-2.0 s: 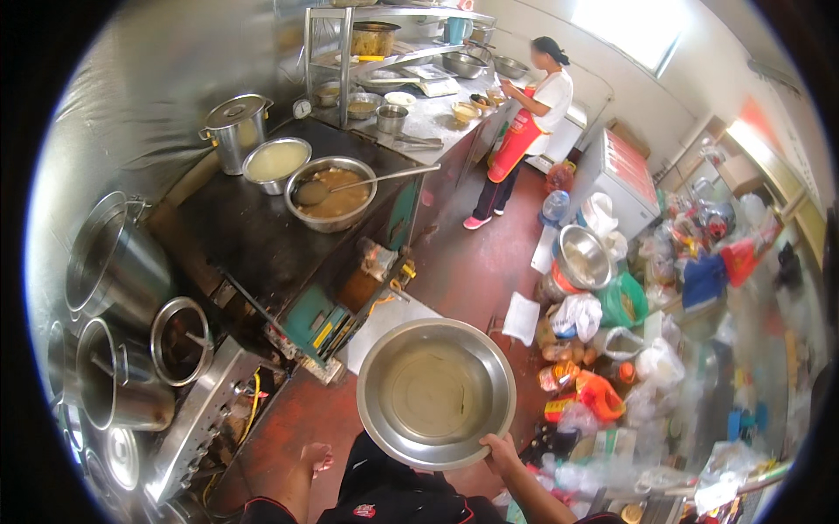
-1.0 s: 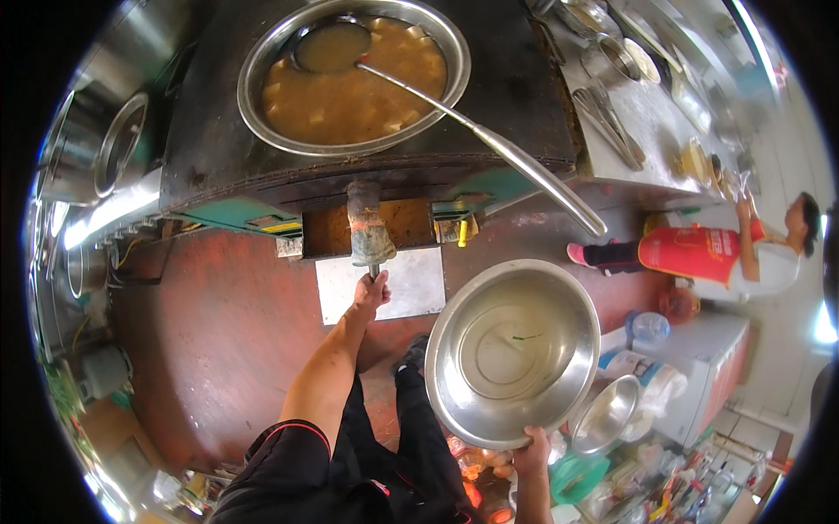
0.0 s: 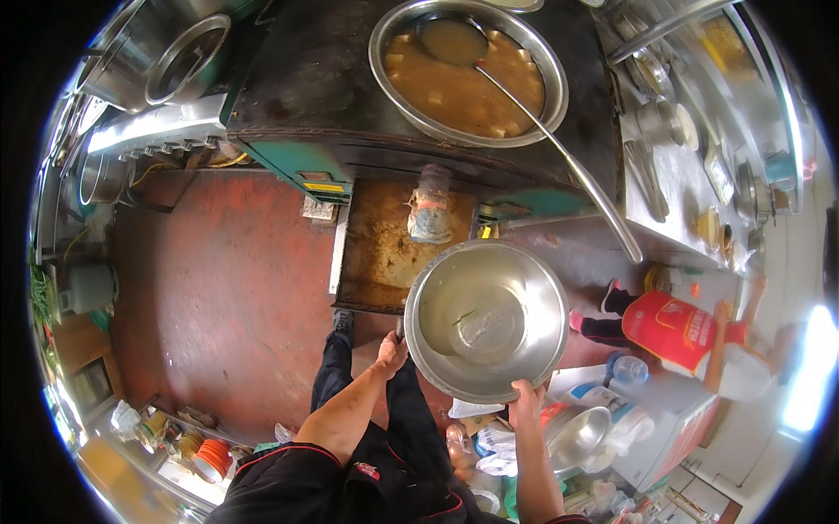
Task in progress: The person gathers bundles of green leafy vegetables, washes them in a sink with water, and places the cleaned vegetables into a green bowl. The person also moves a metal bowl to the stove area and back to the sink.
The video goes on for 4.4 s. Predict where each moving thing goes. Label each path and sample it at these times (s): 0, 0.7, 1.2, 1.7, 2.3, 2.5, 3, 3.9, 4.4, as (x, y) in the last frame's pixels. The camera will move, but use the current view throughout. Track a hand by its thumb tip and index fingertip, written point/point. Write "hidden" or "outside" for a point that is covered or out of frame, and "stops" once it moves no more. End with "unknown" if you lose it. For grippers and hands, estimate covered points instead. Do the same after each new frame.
stainless steel bowl: (486, 321) (485, 305) (492, 294) (502, 282) (496, 282) (508, 293) (510, 347) (505, 368) (459, 321)
rusty metal drawer tray with handle: (404, 246) (398, 246) (401, 245) (395, 246) (397, 247) (398, 246) (402, 243) (395, 203) (404, 195)
left hand: (410, 336)/(408, 335) (415, 336)/(408, 337) (417, 335)/(411, 338) (416, 335)/(409, 337) (416, 336)/(410, 339) (416, 336)/(409, 338) (416, 332)/(412, 337) (431, 260)/(423, 268) (308, 365)/(307, 366)
right hand: (517, 382)/(521, 371) (523, 360)/(527, 353) (530, 351)/(534, 343) (536, 345)/(545, 329) (525, 356)/(555, 326) (529, 369)/(556, 344) (525, 420)/(535, 406) (523, 433)/(528, 426) (492, 405)/(490, 402)

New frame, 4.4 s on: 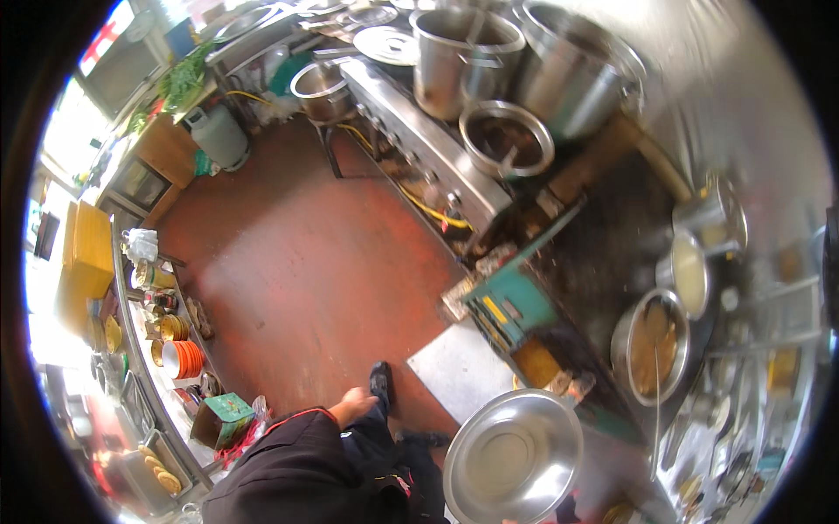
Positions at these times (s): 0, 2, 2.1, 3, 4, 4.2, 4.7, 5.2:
stainless steel bowl: (513, 458) (253, 10) (259, 7) (248, 42) (243, 34) (239, 56) (258, 177) (289, 343)
left hand: (366, 411)/(361, 409) (178, 175)/(179, 176) (198, 178)/(198, 176) (192, 140)/(196, 143) (162, 157)/(161, 161) (180, 144)/(178, 151) (217, 153)/(214, 157) (356, 170)/(355, 172)
right hand: (498, 520)/(494, 518) (266, 6)/(271, 5) (272, 4)/outside (270, 32)/(271, 39) (239, 47)/(241, 47) (227, 79)/(228, 80) (216, 218)/(225, 220) (225, 354)/(237, 362)

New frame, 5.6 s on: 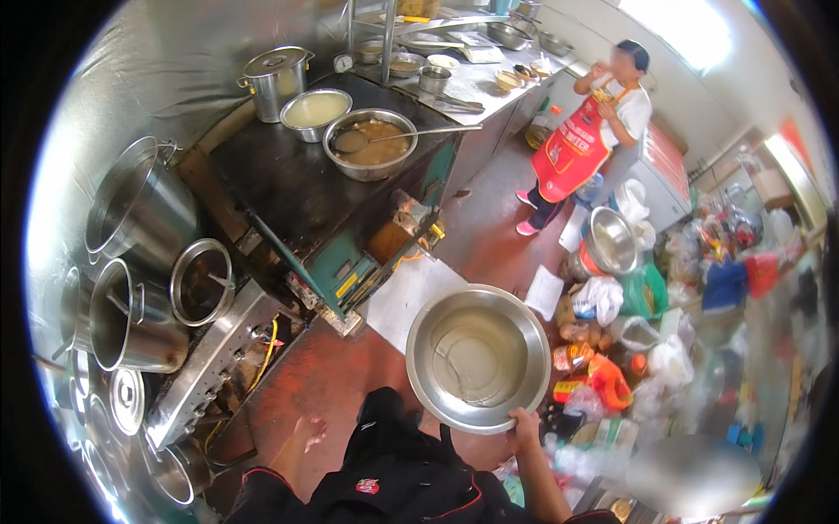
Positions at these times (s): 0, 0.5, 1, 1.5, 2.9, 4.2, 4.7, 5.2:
stainless steel bowl: (477, 358) (522, 264) (505, 234) (501, 238) (477, 224) (470, 204) (500, 214) (529, 222)
rusty metal drawer tray with handle: (392, 240) (392, 240) (401, 241) (400, 243) (411, 256) (416, 260) (411, 253) (394, 245)
left hand: (320, 419)/(321, 423) (403, 327)/(405, 331) (435, 268)/(422, 276) (431, 265)/(434, 271) (469, 282)/(469, 291) (471, 279)/(473, 288) (453, 266)/(454, 275) (431, 250)/(432, 258)
right hand: (511, 412)/(511, 403) (564, 302)/(565, 293) (556, 244)/(550, 236) (551, 237)/(546, 231) (515, 203)/(513, 201) (499, 186)/(493, 172) (540, 193)/(536, 189) (572, 217)/(569, 219)

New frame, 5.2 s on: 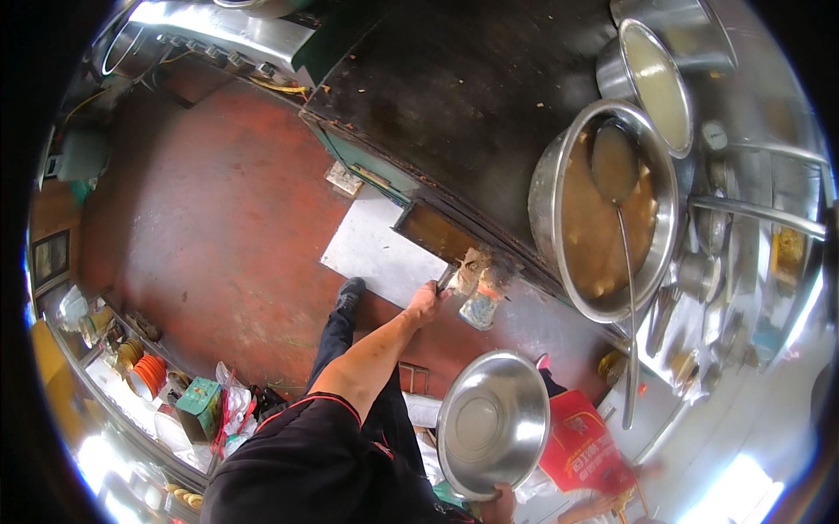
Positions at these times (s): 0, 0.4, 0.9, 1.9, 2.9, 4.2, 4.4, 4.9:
stainless steel bowl: (493, 426) (488, 432) (493, 405) (119, 191) hidden hidden hidden hidden
left hand: (449, 292)/(438, 292) (459, 274)/(457, 266) (463, 264)/(458, 247) (90, 250)/(112, 238) unknown
right hand: (494, 486)/(492, 480) (483, 495)/(484, 488) (492, 471)/(486, 477) (158, 205)/(162, 197) unknown

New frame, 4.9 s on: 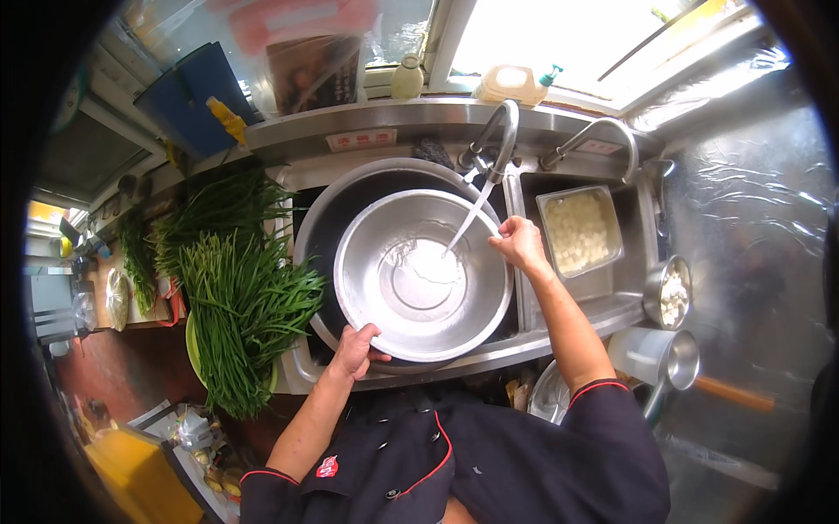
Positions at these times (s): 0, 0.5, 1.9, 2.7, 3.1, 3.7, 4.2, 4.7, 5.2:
stainless steel bowl: (422, 275) (416, 272) (433, 261) (464, 286) (470, 285) (536, 280) (560, 276) (628, 277) (649, 297)
stainless steel bowl: hidden hidden (425, 280) hidden hidden (422, 285) (432, 280) (453, 279) (475, 297)
left hand: (378, 327)/(384, 325) (366, 322)/(371, 316) (376, 315)/(381, 313) (396, 308)/(402, 312) (392, 296)/(399, 308) (366, 295)/(367, 285) (373, 291)/(376, 281) (385, 286)/(395, 284) (416, 287)/(443, 295)
right hand: (494, 240)/(505, 233) (489, 243)/(498, 245) (515, 255)/(530, 249) (544, 287)/(549, 286) (552, 287)/(552, 280) (618, 301)/(614, 301) (641, 323)/(642, 310) (694, 375)/(697, 365) (697, 377)/(688, 387)

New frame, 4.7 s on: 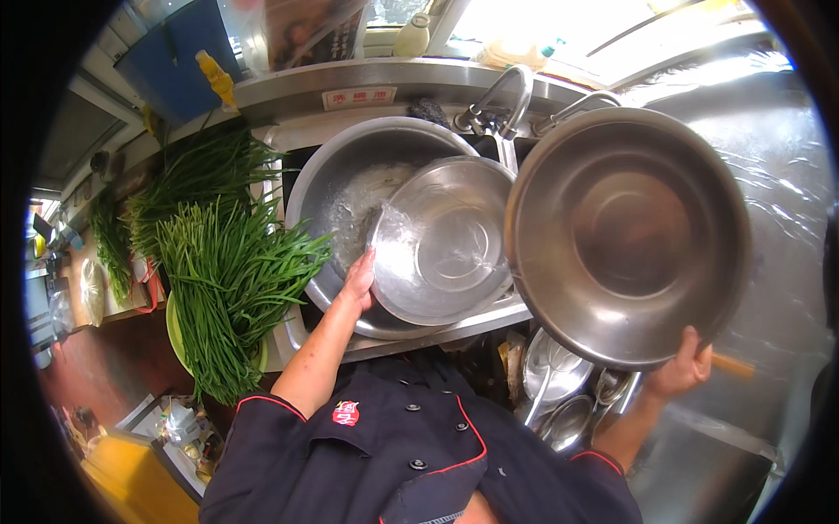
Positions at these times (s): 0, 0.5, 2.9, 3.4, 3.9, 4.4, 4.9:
stainless steel bowl: (627, 238) (643, 259) (472, 285) (476, 286) (474, 288) (467, 277) (415, 252)
stainless steel bowl: (446, 241) (470, 258) (462, 288) hidden hidden hidden hidden
left hand: (376, 249)/(385, 248) (411, 249)/(438, 257) (369, 272)/(380, 263) (398, 298)/(401, 285) (400, 301)/(404, 289) (392, 293)/(391, 278) (347, 293)/(342, 273)
right hand: (690, 330)/(692, 321) (689, 334)/(682, 344) (547, 308)/(552, 292) (486, 279)/(509, 251) (476, 280)/(484, 253) (516, 288)/(524, 273) (489, 133)/(494, 130)

